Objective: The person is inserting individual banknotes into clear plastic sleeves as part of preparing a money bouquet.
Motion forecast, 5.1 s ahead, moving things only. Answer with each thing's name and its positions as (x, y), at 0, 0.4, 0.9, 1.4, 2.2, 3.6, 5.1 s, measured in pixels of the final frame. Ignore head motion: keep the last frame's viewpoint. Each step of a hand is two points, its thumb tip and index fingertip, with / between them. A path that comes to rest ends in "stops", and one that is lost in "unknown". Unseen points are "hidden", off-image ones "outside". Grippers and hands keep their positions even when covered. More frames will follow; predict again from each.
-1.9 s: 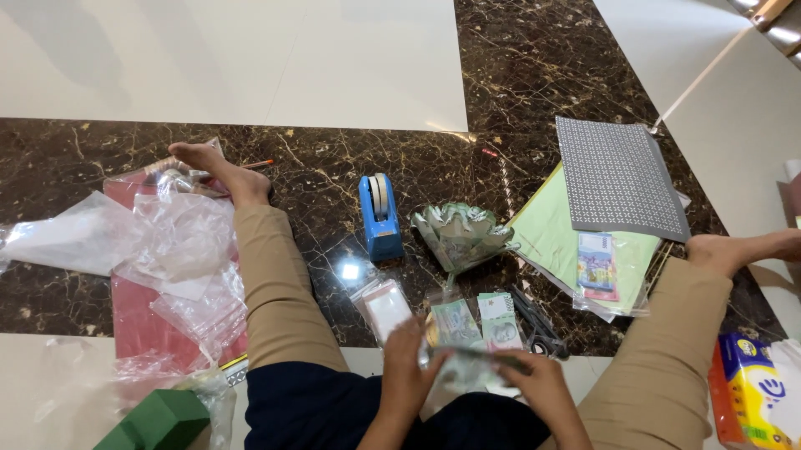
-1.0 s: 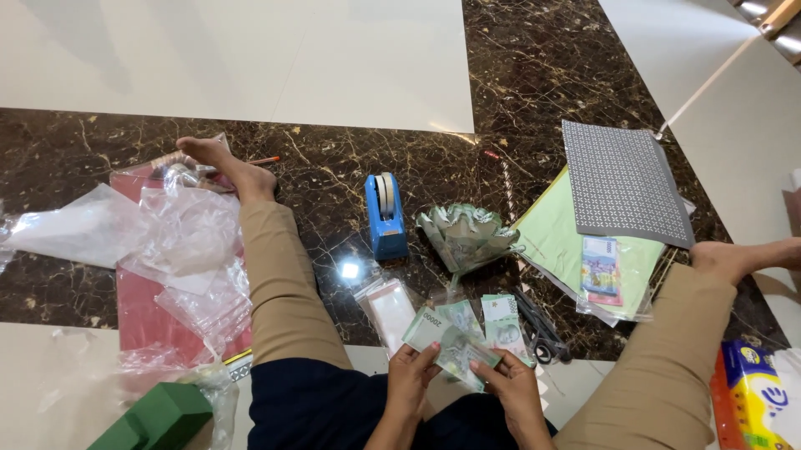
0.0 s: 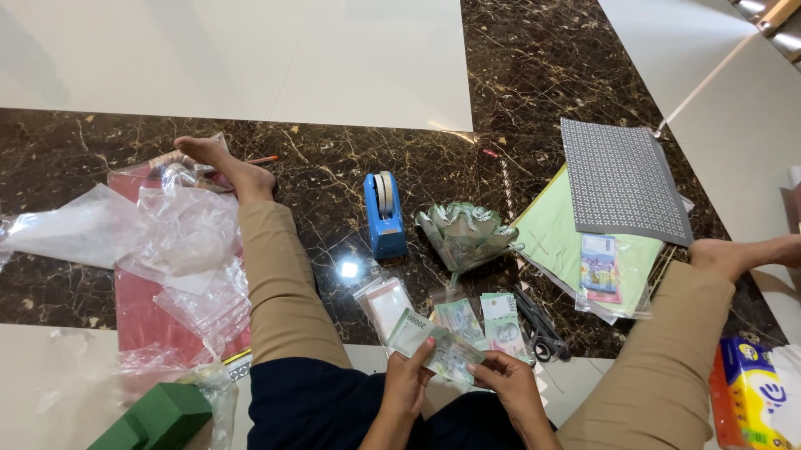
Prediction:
green banknote: (436, 347) (432, 346) (437, 346) (452, 345) (468, 329) stops
clear plastic sleeve: (439, 350) (436, 348) (439, 349) (456, 347) (466, 324) stops
green banknote: (503, 325) (503, 325) (503, 325) (503, 325) (502, 326) (535, 332) (503, 354)
clear plastic sleeve: (388, 305) (388, 305) (388, 305) (388, 305) (397, 325) (441, 346) (471, 364)
left hand: (432, 339)/(429, 328) (431, 338)/(428, 327) (436, 342)/(430, 327) (413, 334)/(413, 330) (390, 324)/(358, 324) (440, 350)/(430, 348) (458, 375)/(462, 374)
right hand: (468, 366)/(469, 361) (474, 366)/(472, 357) (474, 365)/(476, 363) (507, 345)/(496, 339) (502, 349)/(522, 329) (549, 344)/(556, 334) (525, 357)/(524, 345)

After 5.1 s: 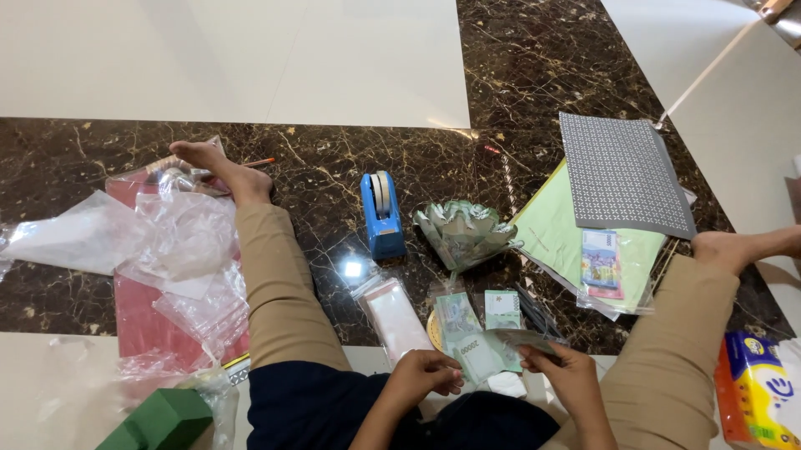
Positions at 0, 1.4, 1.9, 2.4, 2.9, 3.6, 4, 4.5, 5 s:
green banknote: (503, 350) (476, 362) (461, 346) (450, 348) (442, 352) (428, 343) (428, 342) (428, 341) (463, 342)
clear plastic sleeve: (469, 361) (467, 368) (463, 349) (454, 350) (445, 354) (433, 347) (432, 345) (432, 344) (468, 342)
left hand: (459, 372)/(462, 371) (454, 353)/(442, 326) (432, 334)/(429, 325) (436, 339)/(433, 328) (429, 336)/(430, 323) (435, 339)/(435, 326) (439, 341)/(437, 325) (445, 344)/(449, 331) (424, 341)/(418, 338)
right hand: (526, 352)/(525, 341) (510, 361)/(509, 350) (478, 360)/(485, 349) (466, 358)/(475, 343) (464, 364)/(464, 349) (461, 367)/(463, 361) (464, 367)/(466, 360) (465, 366)/(469, 363) (527, 339)/(523, 328)

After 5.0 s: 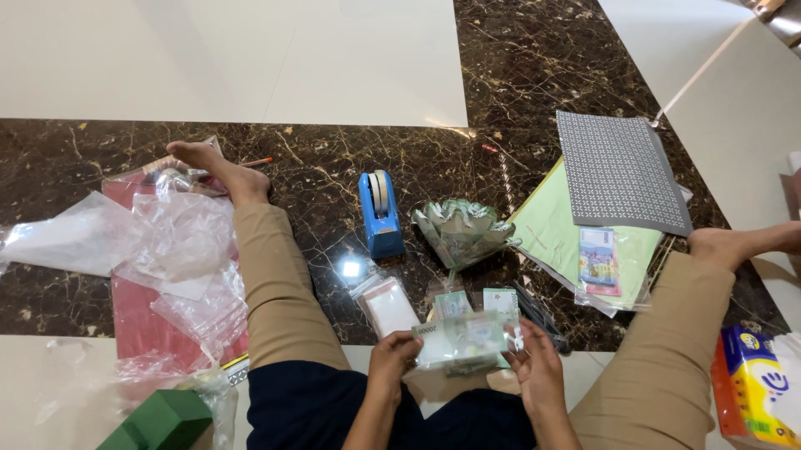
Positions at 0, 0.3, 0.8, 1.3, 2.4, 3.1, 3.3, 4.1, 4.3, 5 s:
green banknote: (461, 340) (482, 328) (496, 339) (455, 328) stops
clear plastic sleeve: (466, 340) (486, 324) (500, 335) (455, 323) stops
green banknote: (502, 305) (502, 305) (502, 305) (502, 305) (542, 318) (528, 327) (521, 330) (492, 350) (501, 350) (475, 370)
clear plastic sleeve: (388, 307) (388, 307) (388, 307) (399, 322) (390, 316) (434, 342) (449, 347) (462, 360) (467, 361) (458, 383)
left hand: (423, 340)/(416, 336) (444, 354)/(431, 351) (458, 363)/(443, 361) (396, 322)/(376, 326) (403, 341)/(408, 305) (431, 339)/(435, 340) (445, 350)/(445, 352) (456, 362)/(456, 359) (458, 365)/(457, 360) (461, 372)/(459, 371)
right hand: (525, 336)/(521, 326) (477, 347)/(455, 342) (531, 333)/(539, 309) (484, 340)/(520, 311) (544, 337)/(560, 321) (551, 334)/(553, 324) (541, 335)/(541, 328) (521, 345)/(521, 334) (524, 347)/(524, 336) (492, 369)/(489, 360)

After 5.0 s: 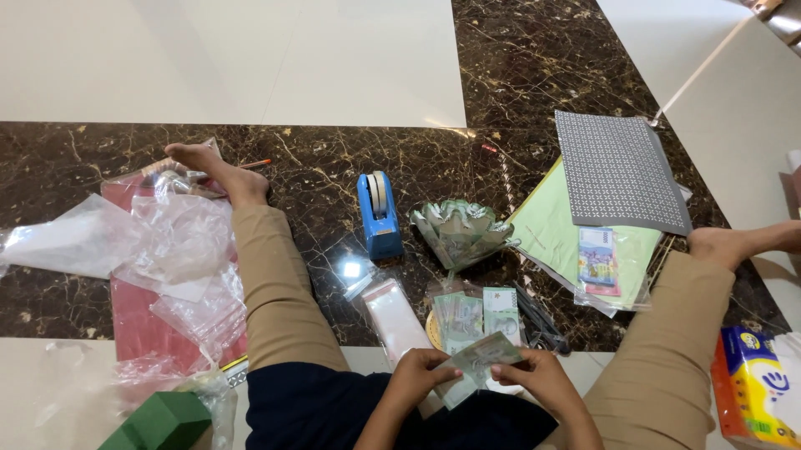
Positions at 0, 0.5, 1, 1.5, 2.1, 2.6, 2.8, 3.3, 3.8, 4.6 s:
green banknote: (477, 368) (473, 385) (490, 338) (454, 345) (446, 344) (437, 344) (434, 347) (435, 346) (438, 347) (462, 344)
clear plastic sleeve: (459, 381) (465, 391) (492, 340) (457, 347) (450, 346) (441, 346) (438, 349) (438, 349) (441, 349) (465, 344)
left hand: (463, 372)/(461, 371) (468, 387)/(464, 383) (438, 337)/(411, 324) (433, 340)/(433, 330) (441, 342)/(438, 345) (440, 342)/(432, 330) (434, 340)/(427, 328) (437, 342)/(431, 331) (441, 343)/(431, 330) (422, 339)/(419, 334)
right hand: (493, 369)/(490, 360) (489, 378)/(486, 370) (506, 346)/(514, 329) (478, 352)/(478, 339) (477, 358)/(479, 341) (476, 360)/(479, 347) (475, 362)/(480, 344) (476, 364)/(478, 359) (477, 358)/(476, 351) (523, 335)/(515, 323)

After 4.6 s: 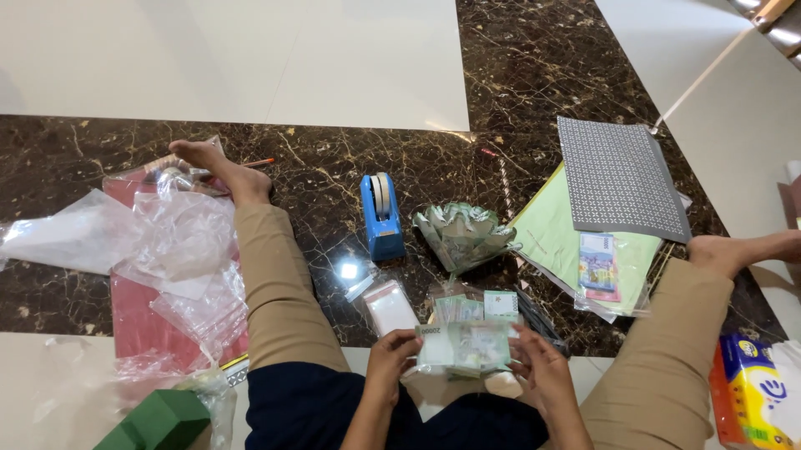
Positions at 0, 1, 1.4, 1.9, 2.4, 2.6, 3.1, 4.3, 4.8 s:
green banknote: (463, 346) (484, 334) (467, 328) stops
clear plastic sleeve: (467, 346) (485, 328) (467, 323) stops
green banknote: (501, 306) (501, 306) (509, 327) (521, 327) (525, 309) (532, 327) (513, 322) (500, 351) (488, 364)
clear plastic sleeve: (390, 309) (390, 309) (402, 327) (402, 322) (412, 313) (434, 331) (462, 352) (472, 367) (468, 378)
left hand: (423, 341)/(420, 336) (417, 336)/(408, 341) (387, 334)/(370, 332) (401, 331)/(384, 321) (415, 327)/(431, 326) (425, 328)/(430, 324) (447, 347)/(448, 349) (458, 367)/(458, 371) (461, 375)/(458, 379)
right hand: (524, 339)/(515, 327) (475, 351)/(478, 337) (503, 349)/(531, 336) (526, 345)/(527, 350) (543, 353)/(532, 319) (539, 343)/(539, 325) (535, 337)/(536, 328) (526, 350)/(527, 338) (508, 360)/(505, 356)

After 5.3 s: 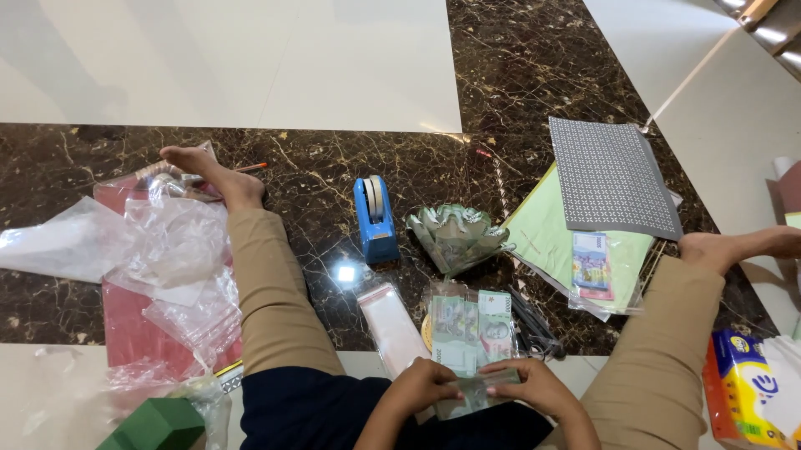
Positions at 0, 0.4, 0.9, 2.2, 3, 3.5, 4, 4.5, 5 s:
green banknote: (477, 391) (502, 341) (459, 348) (435, 349) (430, 345) (431, 344) (454, 350) (481, 345) (455, 337)
clear plastic sleeve: (469, 395) (504, 344) (463, 350) (439, 351) (434, 347) (435, 347) (457, 352) (484, 341) (456, 332)
left hand: (462, 396)/(459, 395) (445, 341)/(432, 335) (428, 339)/(418, 320) (430, 339)/(419, 323) (435, 341)/(426, 327) (440, 345)/(434, 332) (415, 336)/(417, 331) (451, 361)/(441, 362) (437, 347)/(434, 354)
right hand: (488, 392)/(480, 372) (512, 347)/(520, 333) (469, 356)/(473, 343) (460, 362)/(463, 345) (463, 362)/(463, 362) (464, 361)/(469, 362) (490, 355)/(491, 350) (474, 346)/(477, 350) (465, 356)/(474, 341)

